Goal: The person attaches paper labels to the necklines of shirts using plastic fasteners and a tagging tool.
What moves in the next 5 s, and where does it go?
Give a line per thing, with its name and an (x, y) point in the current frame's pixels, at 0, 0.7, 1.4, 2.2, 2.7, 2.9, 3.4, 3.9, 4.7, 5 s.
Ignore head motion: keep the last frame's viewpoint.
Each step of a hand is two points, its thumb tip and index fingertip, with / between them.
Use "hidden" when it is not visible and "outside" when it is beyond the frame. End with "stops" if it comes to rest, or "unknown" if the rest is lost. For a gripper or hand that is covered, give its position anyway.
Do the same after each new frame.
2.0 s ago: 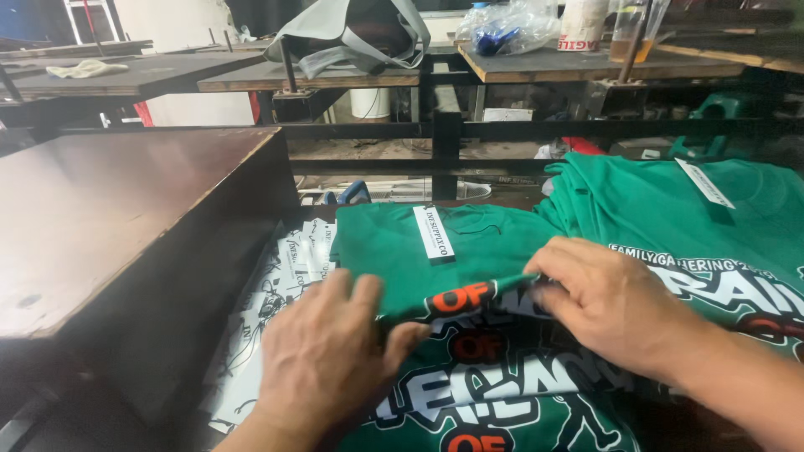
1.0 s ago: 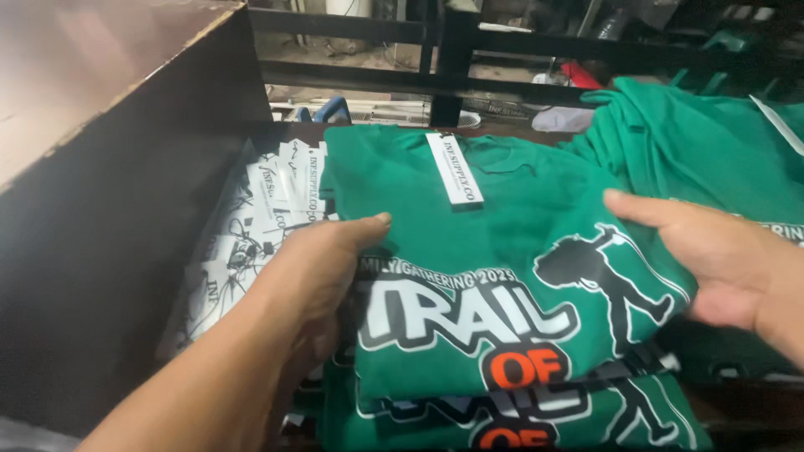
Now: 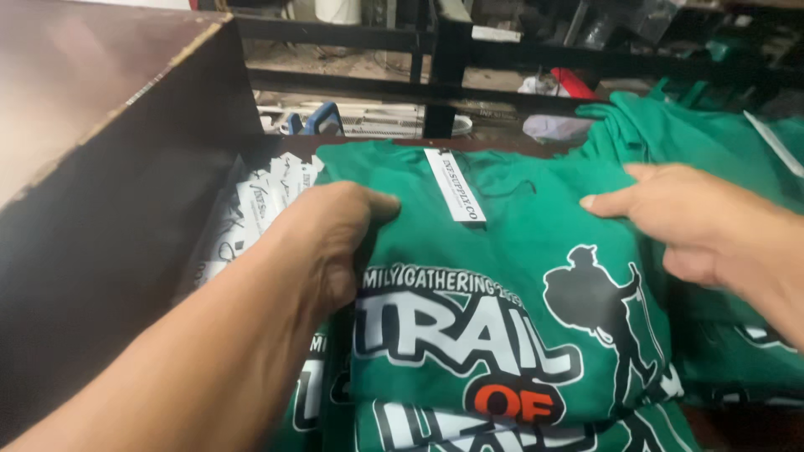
green printed T-shirt: (502, 282) (506, 265) (794, 231) (594, 152) stops
white paper hang tag with black string: hidden hidden hidden hidden hidden hidden (282, 182) (262, 177) (260, 190) (272, 144)
left hand: (401, 206)/(403, 215) (406, 189)/(395, 149) (607, 225)/(652, 186) (291, 178)/(266, 184) (294, 176)/(262, 183) (300, 199)/(259, 187) (259, 212)/(240, 216) (255, 159)/(245, 177) (239, 197)/(245, 174) (254, 148)/(239, 123)
right hand: (575, 181)/(619, 124) (526, 190)/(554, 169) outside (441, 209)/(428, 194) stops

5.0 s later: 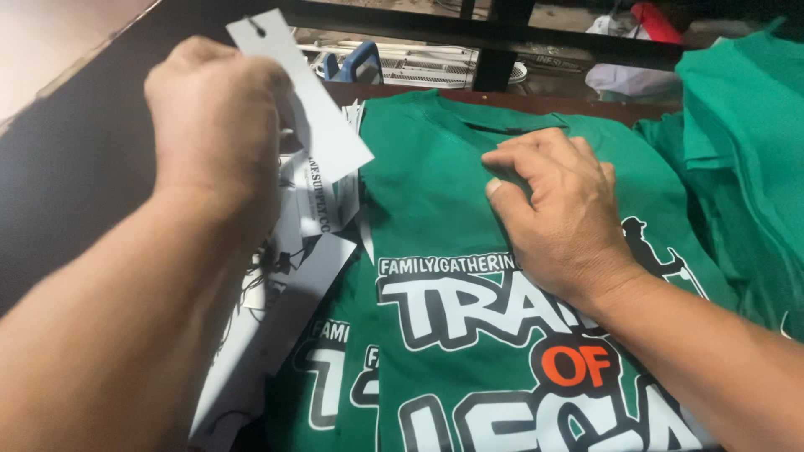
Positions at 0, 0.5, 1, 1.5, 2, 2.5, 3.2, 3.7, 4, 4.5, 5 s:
white paper hang tag with black string: (305, 98) (421, 142) (449, 164) (439, 172) hidden hidden hidden hidden (411, 251) hidden hidden
left hand: (284, 103)/(266, 69) (421, 142)/(471, 106) (439, 170)/(455, 131) (427, 159)/(426, 113) (506, 138)/(501, 96) (447, 141)/(459, 145) (543, 164)/(549, 170) (547, 141)/(549, 153) (501, 90)/(495, 104) (484, 97)/(481, 113) (498, 117)/(489, 126)
right hand: (496, 186)/(484, 167) (457, 149)/(432, 100) (526, 172)/(512, 124) (477, 175)/(499, 176) (519, 129)/(518, 136) (550, 137)/(552, 142) (539, 142)/(566, 144) (539, 109)/(558, 115) (518, 131)/(511, 121) (514, 122)/(512, 128) (518, 125)/(519, 119)

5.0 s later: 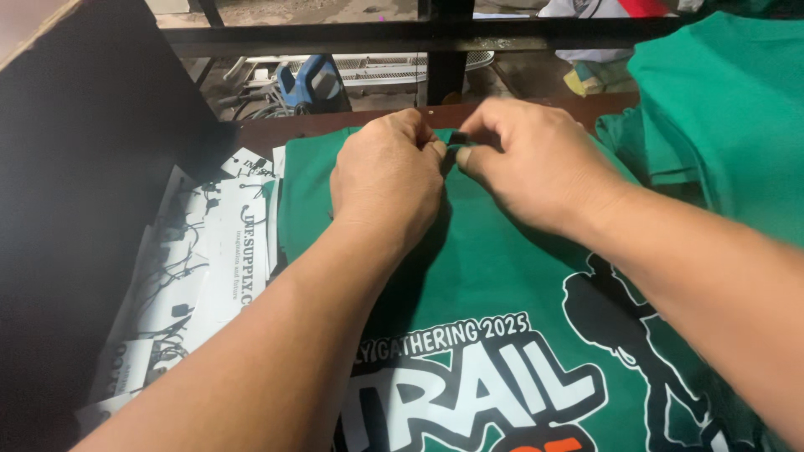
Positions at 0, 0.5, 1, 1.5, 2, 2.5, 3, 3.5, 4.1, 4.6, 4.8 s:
left hand: (436, 147)/(428, 158) (428, 130)/(430, 135) (433, 139)/(435, 151) (433, 146)/(433, 149) (435, 150)/(439, 156) (436, 146)/(437, 152) (439, 146)/(441, 153) (436, 149)/(438, 155) stops
right hand: (461, 153)/(463, 143) (469, 143)/(467, 146) (470, 144)/(467, 147) (471, 144)/(470, 149) (472, 146)/(470, 149) (471, 146)/(470, 150) (471, 146)/(470, 150) (471, 144)/(469, 151) (470, 144)/(471, 150) (469, 142)/(471, 152) (473, 142)/(475, 155)

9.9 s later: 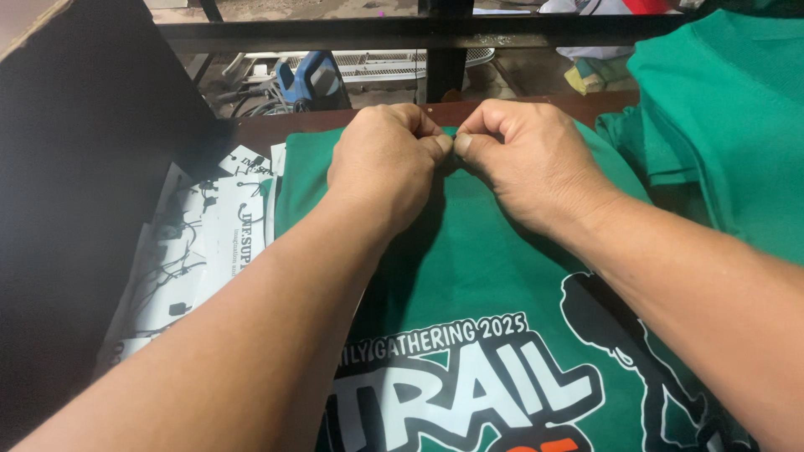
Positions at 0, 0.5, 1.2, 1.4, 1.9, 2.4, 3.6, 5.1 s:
white paper hang tag with black string: hidden (365, 275) (358, 271) (359, 273) (363, 276) (366, 279) (380, 295) (373, 226)
left hand: (446, 147)/(440, 156) (438, 113)/(432, 145) (429, 152)/(432, 157) (435, 146)/(431, 154) (446, 137)/(435, 148) (433, 141)/(429, 152) (436, 135)/(436, 140) (428, 134)/(428, 136)
right hand: (462, 141)/(458, 153) (465, 144)/(459, 151) (462, 142)/(461, 148) (463, 141)/(463, 149) (462, 144)/(460, 151) (464, 140)/(464, 149) (467, 140)/(463, 149) (663, 102)/(651, 118)

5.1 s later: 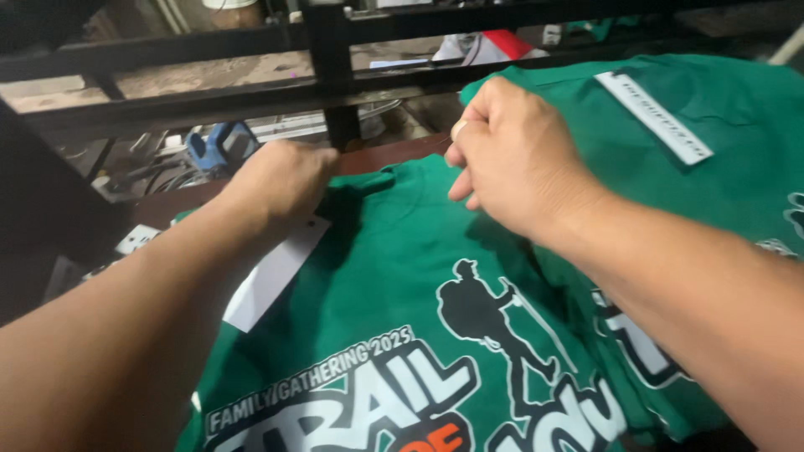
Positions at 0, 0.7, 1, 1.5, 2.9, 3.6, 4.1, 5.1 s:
green printed T-shirt: (389, 333) (389, 333) (389, 333) (389, 333) (378, 379) (356, 340) (364, 296) (395, 356)
white paper hang tag with black string: (276, 274) (329, 211) (302, 228) stops
left hand: (314, 183)/(315, 184) (362, 227)/(314, 223) (340, 293)/(287, 244) (349, 386)/(292, 307) outside outside (271, 369)/(293, 352) (252, 412)/(263, 408)
right hand: (471, 135)/(466, 148) (532, 97)/(537, 110) (576, 113)/(564, 138) (524, 247)/(496, 265) outside (558, 375)/(551, 393) (568, 322)/(571, 345) (604, 281)/(569, 286)

